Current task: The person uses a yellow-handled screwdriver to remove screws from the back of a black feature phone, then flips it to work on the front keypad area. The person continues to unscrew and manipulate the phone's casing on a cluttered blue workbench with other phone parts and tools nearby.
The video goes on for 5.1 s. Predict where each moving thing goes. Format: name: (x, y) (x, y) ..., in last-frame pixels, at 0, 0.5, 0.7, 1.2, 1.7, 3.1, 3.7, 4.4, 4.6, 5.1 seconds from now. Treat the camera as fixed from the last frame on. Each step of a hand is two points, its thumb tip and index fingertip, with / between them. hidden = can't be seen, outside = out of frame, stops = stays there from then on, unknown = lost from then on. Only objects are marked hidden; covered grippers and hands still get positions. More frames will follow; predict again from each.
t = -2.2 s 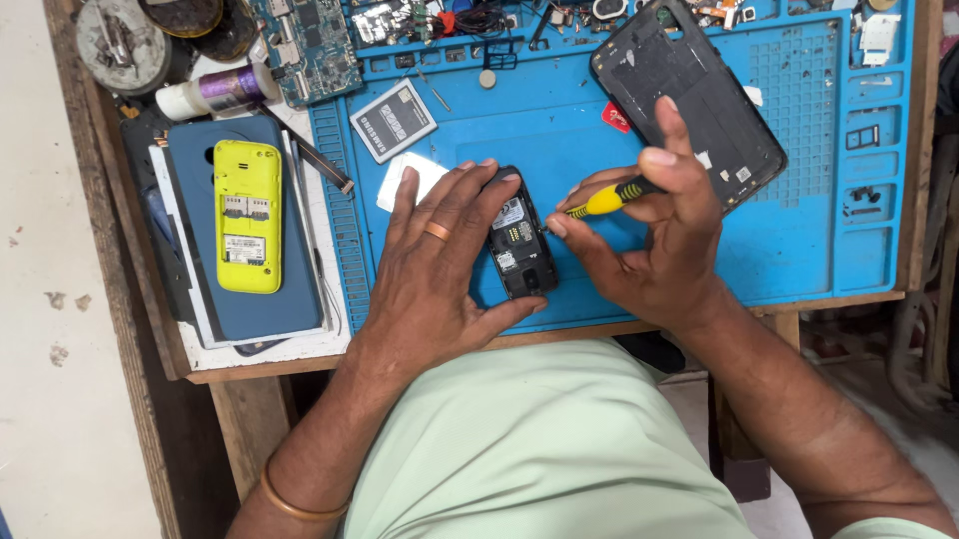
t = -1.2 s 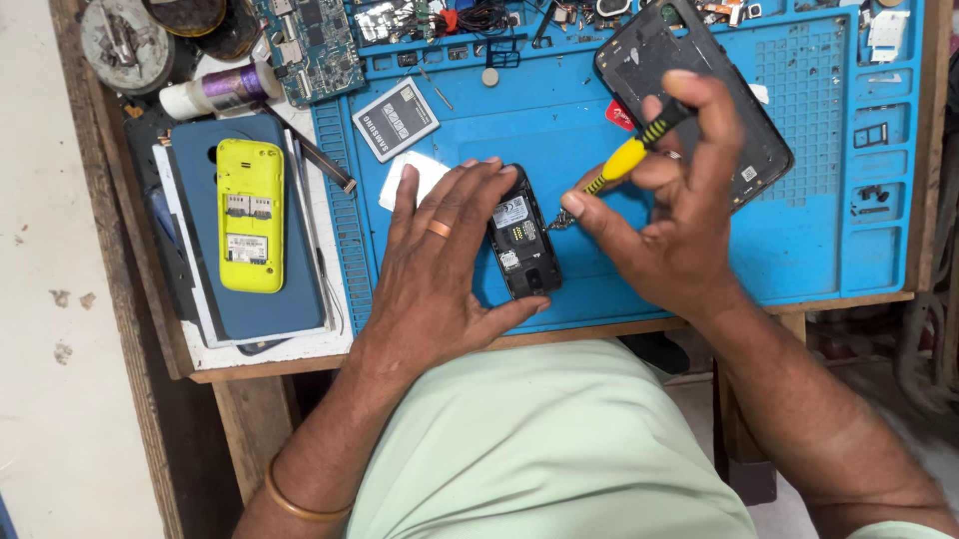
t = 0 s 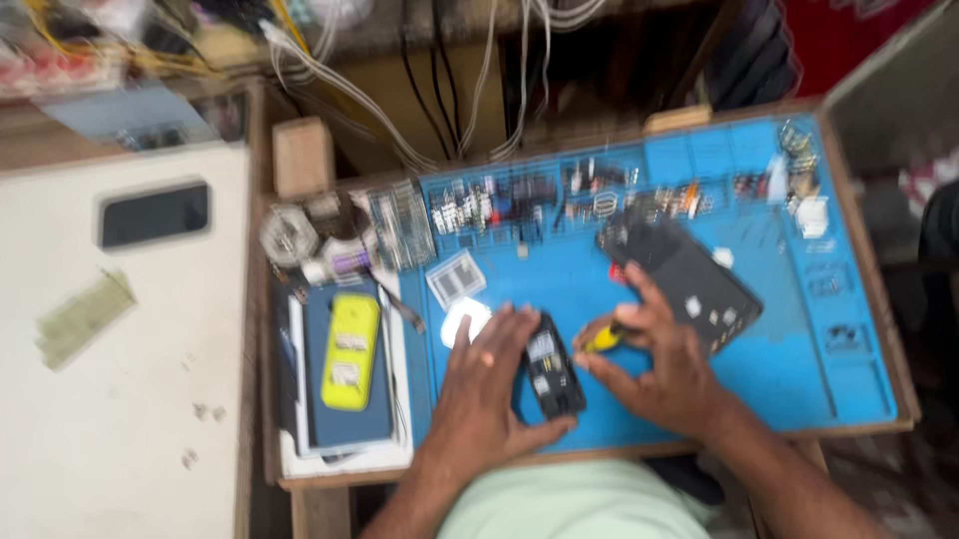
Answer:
yellow and black screwdriver: (604, 340) (602, 333) (607, 335) (614, 318) (616, 315) (618, 304) (629, 297) stops
black feature phone body: (550, 368) (551, 368) (553, 367) (551, 345) (547, 333) (553, 330) (552, 325) stops
left hand: (574, 431)/(532, 313) (571, 426)/(527, 313) (572, 426)/(530, 311) (575, 416)/(529, 286) (568, 408)/(525, 281) (575, 397)/(535, 276) (577, 390)/(537, 274) stops
right hand: (578, 355)/(612, 308) (577, 357)/(621, 309) (585, 362)/(621, 308) (593, 338)/(634, 290) (591, 336)/(640, 290) (592, 321)/(648, 274) (607, 315)/(670, 258) (601, 308)/(670, 264) (604, 309)/(672, 268) (602, 311)/(672, 271)

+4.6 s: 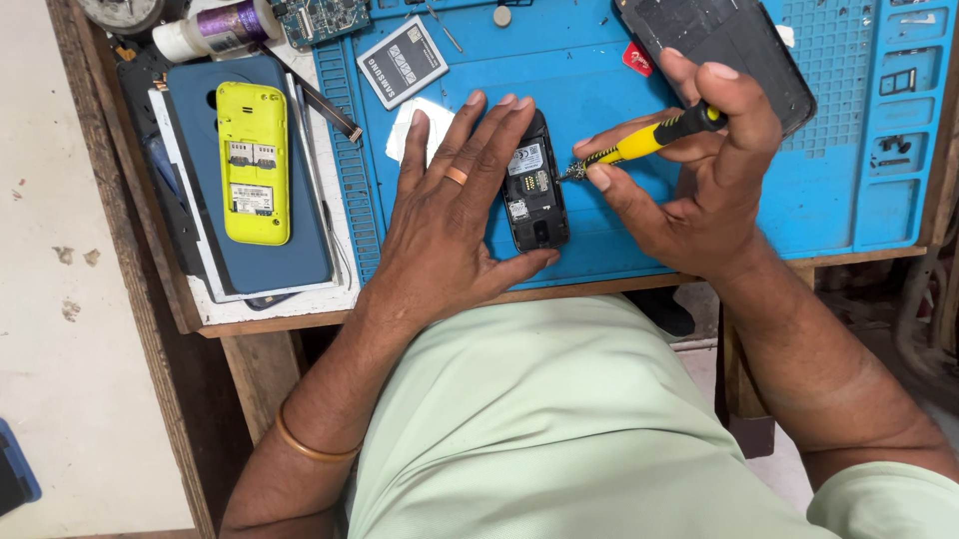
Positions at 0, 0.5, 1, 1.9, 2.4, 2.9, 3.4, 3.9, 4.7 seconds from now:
black feature phone body: (532, 181) (533, 182) (534, 183) (534, 181) (537, 181) (537, 183) (536, 181) (544, 158) (540, 160)
left hand: (555, 267)/(520, 111) (557, 268)/(520, 112) (557, 268)/(522, 112) (557, 265)/(524, 112) (559, 265)/(523, 110) (562, 267)/(522, 114) (555, 262)/(527, 114) (527, 233)/(528, 135) (535, 216)/(500, 124)
right hand: (603, 167)/(710, 85) (601, 170)/(708, 92) (604, 169)/(699, 90) (590, 171)/(694, 89) (583, 174)/(675, 92) (587, 173)/(687, 93) (604, 164)/(705, 80) (602, 170)/(685, 115) (583, 175)/(686, 96)

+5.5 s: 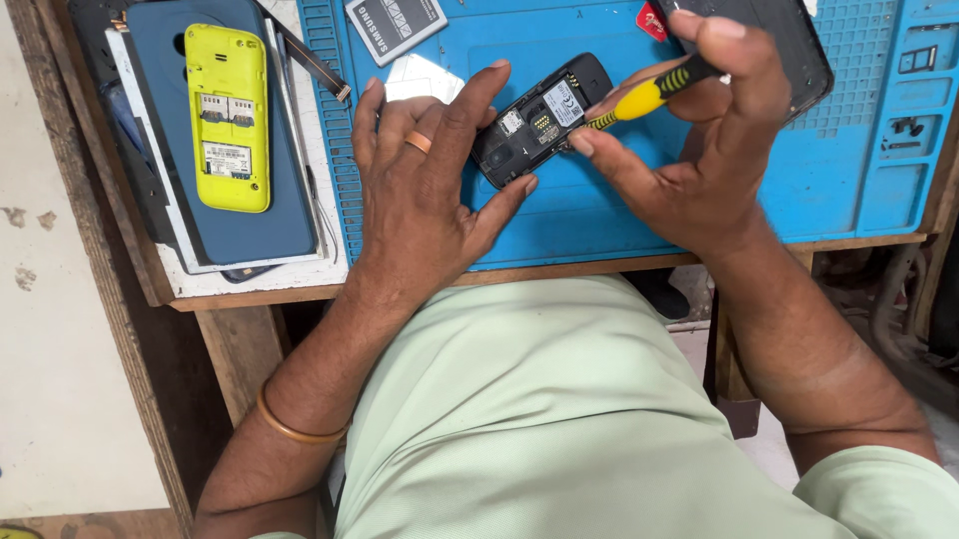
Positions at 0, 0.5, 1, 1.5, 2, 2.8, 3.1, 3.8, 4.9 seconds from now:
yellow and black screwdriver: (638, 100) (639, 97) (642, 95) (640, 93) (657, 91) (596, 148) (655, 104) (648, 93) (596, 142)
black feature phone body: (542, 121) (539, 122) (540, 123) (536, 124) (527, 120) (539, 116) (541, 120) (539, 121) (526, 134)
left hand: (534, 184)/(497, 72) (533, 183)/(499, 69) (534, 183)/(497, 82) (529, 183)/(499, 74) (536, 199)/(517, 173) (539, 209)/(512, 204) (540, 208)/(510, 176) (531, 187)/(509, 112) outside/(662, 532)
right hand: (590, 143)/(707, 49) (593, 136)/(720, 26) (602, 131)/(719, 36) (597, 127)/(713, 32) (598, 139)/(610, 109) (551, 178)/(660, 84) (598, 143)/(655, 73) (605, 133)/(675, 52) (563, 153)/(628, 98)

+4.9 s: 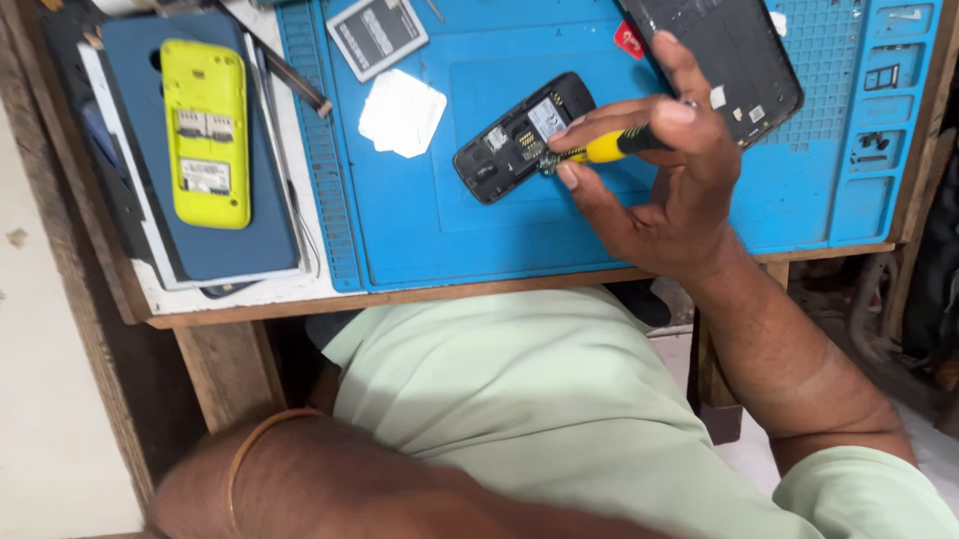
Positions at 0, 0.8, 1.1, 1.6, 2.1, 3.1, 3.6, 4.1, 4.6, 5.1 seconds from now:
yellow and black screwdriver: (604, 147) (620, 145) (639, 124) (613, 147) (633, 134) (596, 157) (629, 145) (643, 135) (651, 123) (542, 147)
black feature phone body: (523, 138) (523, 138) (523, 138) (523, 138) (553, 139) (552, 146) (547, 153) (543, 151) (514, 146) (574, 179)
left hand: outside outside/(629, 515) outside/(618, 505) (587, 314)/(553, 293) (532, 209)/(509, 121) (526, 208)/(501, 122) (526, 212)/(502, 118) (516, 205)/(497, 117) (505, 204)/(472, 126) (502, 219)/(499, 158)
right hand: (567, 155)/(643, 104) (574, 157)/(573, 140) (579, 162)/(594, 137) (578, 165)/(664, 107) (589, 153)/(696, 85) (585, 176)/(653, 133) (578, 178)/(681, 104) (615, 148)/(737, 51) (623, 145)/(685, 35) (584, 204)/(600, 111)

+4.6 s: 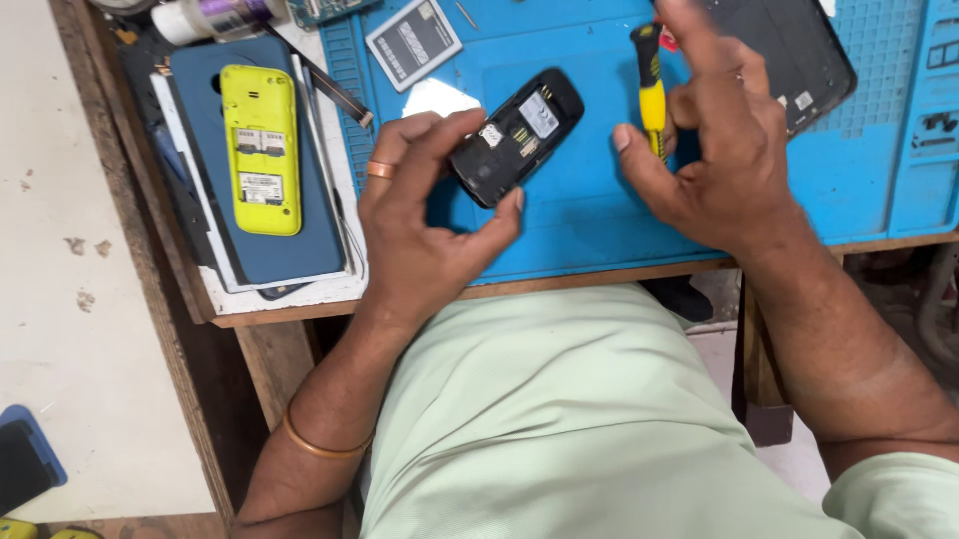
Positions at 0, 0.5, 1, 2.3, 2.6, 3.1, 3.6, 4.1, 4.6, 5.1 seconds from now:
yellow and black screwdriver: (652, 105) (546, 137) stops
black feature phone body: (515, 136) (574, 165) (592, 141) (560, 175) (512, 112) (506, 114) (540, 179) (529, 128) (529, 123) (558, 157)
phone front cover with white keypad: hidden hidden hidden (642, 131) (654, 98) (629, 48) stops
left hand: (513, 193)/(474, 120) (509, 206)/(504, 149) (560, 225)/(538, 132) (577, 206)/(545, 172) (528, 163)/(539, 132) (516, 176)/(532, 145) (534, 235)/(552, 192) (517, 175)/(520, 104) (496, 149)/(498, 70) (522, 181)/(537, 114)
right hand: (626, 129)/(674, 15) (587, 187)/(594, 96) (609, 168)/(632, 46) (606, 183)/(594, 79) (648, 117)/outside (715, 76)/(735, 5) (593, 183)/(585, 114) (561, 214)/(583, 110) (553, 201)/(565, 130) (568, 175)/(603, 84)

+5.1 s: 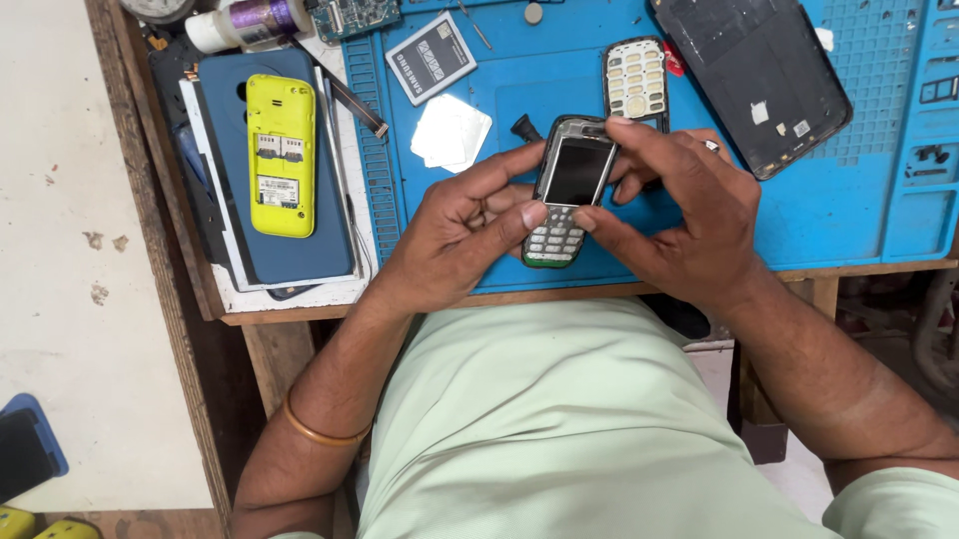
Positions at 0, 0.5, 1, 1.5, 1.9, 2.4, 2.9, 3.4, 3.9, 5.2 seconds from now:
yellow and black screwdriver: (536, 141) (536, 141) (536, 141) (536, 141) (536, 141) (536, 141) (614, 128) (729, 92) (704, 95) (729, 114)
black feature phone body: (569, 192) (570, 191) (567, 208) (561, 187) (563, 204) (529, 188) (533, 187) (539, 180) (531, 171) (549, 207)
left hand: (535, 214)/(552, 149) (534, 226)/(546, 153) (527, 229)/(541, 162) (517, 198)/(527, 123) (517, 198)/(533, 142) (491, 180)/(495, 125) (510, 177)/(507, 120) (514, 241)/(488, 184) (527, 252)/(507, 171) (545, 258)/(521, 163)
right hand: (579, 210)/(617, 128) (577, 207)/(608, 152) (584, 219)/(608, 157) (596, 230)/(604, 124) (592, 247)/(600, 120) (603, 235)/(611, 165) (630, 180)/(628, 128) (729, 148)/(781, 39) (681, 158)/(798, 27) (706, 151)/(849, 68)

